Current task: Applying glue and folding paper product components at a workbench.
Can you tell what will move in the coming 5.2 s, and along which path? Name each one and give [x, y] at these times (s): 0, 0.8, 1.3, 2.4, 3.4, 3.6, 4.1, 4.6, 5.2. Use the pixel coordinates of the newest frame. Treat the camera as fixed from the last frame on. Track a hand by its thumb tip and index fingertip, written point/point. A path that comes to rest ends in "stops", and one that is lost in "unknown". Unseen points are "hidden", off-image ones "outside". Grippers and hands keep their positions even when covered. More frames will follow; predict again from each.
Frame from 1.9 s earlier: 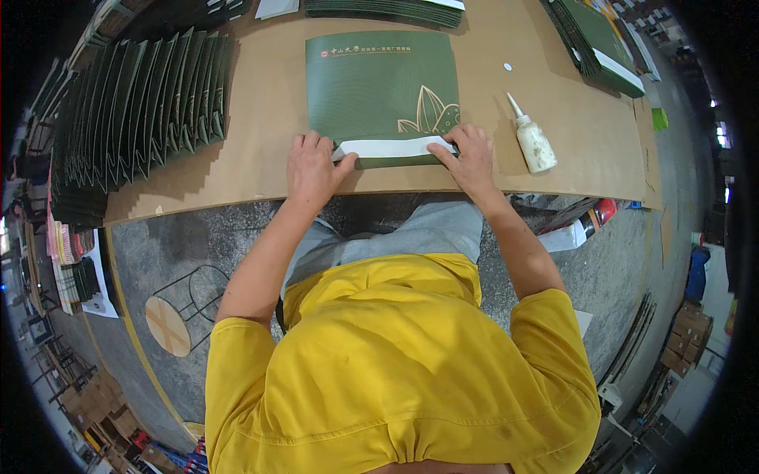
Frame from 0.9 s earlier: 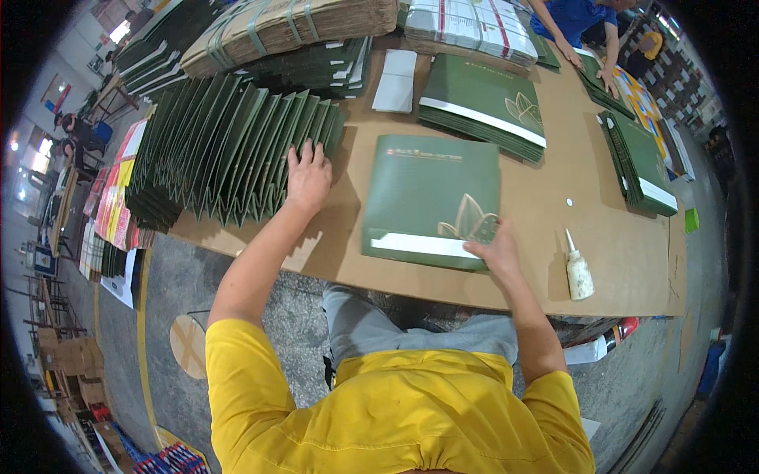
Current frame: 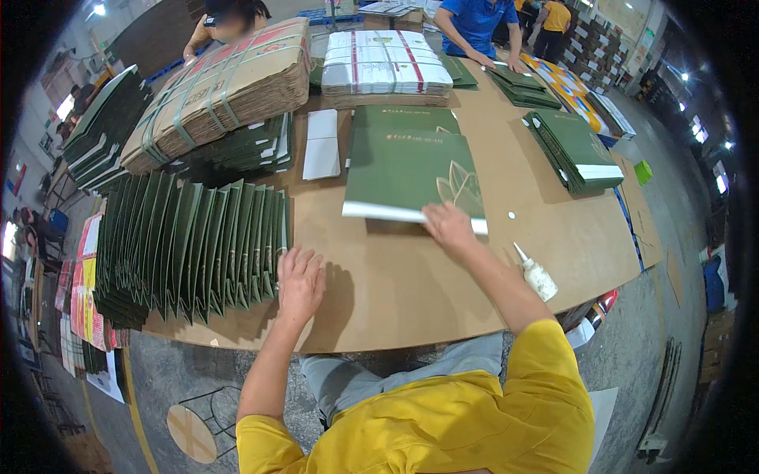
green paper bag with gold print: [412, 180] [413, 151] stops
green paper bag with gold print: [286, 241] [410, 308] [440, 293] [411, 287] [414, 280] [415, 282] [418, 279] [409, 275] [414, 283]
left hand: [318, 271]/[317, 256] [355, 245]/[351, 246] [349, 193]/[353, 199] [361, 272]/[344, 254] [361, 263]/[365, 243] [372, 258]/[366, 236] [387, 242]/[365, 213] [399, 323]/[384, 290] [343, 334]/[352, 318]
right hand: [428, 223]/[426, 211] [429, 323]/[436, 293] [474, 309]/[489, 252] [444, 267]/[473, 242] [449, 216]/[457, 203] [441, 208]/[449, 201] [431, 250]/[448, 220] [444, 307]/[461, 272] [485, 314]/[468, 304]

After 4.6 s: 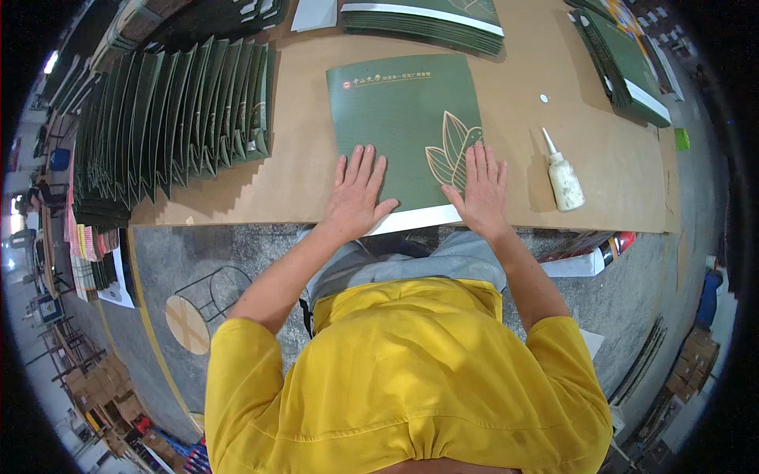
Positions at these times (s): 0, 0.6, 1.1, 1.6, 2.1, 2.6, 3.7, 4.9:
left hand: [392, 196]/[378, 154] [327, 202]/[337, 184] [333, 204]/[347, 186] [329, 200]/[339, 185] [326, 186]/[327, 180] [329, 180]/[329, 170] [343, 172]/[345, 165] [441, 200]/[443, 189]
right hand: [448, 185]/[473, 149] [493, 205]/[475, 188] [488, 207]/[478, 194] [487, 203]/[477, 195] [493, 186]/[480, 179] [494, 174]/[482, 166] [365, 204]/[361, 194] [488, 180]/[483, 180]

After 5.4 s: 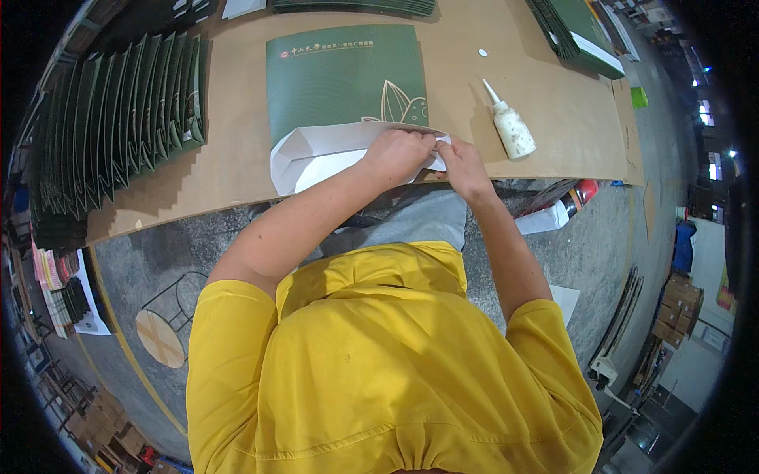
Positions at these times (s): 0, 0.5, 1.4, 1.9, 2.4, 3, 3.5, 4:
left hand: [420, 151]/[421, 144] [428, 154]/[429, 145] [326, 167]/[308, 129] [294, 151]/[290, 123] [297, 146]/[294, 134] [339, 155]/[342, 146] [310, 216]/[314, 176] [305, 190]/[305, 181]
right hand: [437, 143]/[430, 144] [441, 141]/[450, 137] [363, 146]/[398, 108] [421, 126]/[411, 104] [419, 122]/[416, 112] [372, 143]/[364, 130] [420, 197]/[410, 158] [425, 180]/[420, 167]

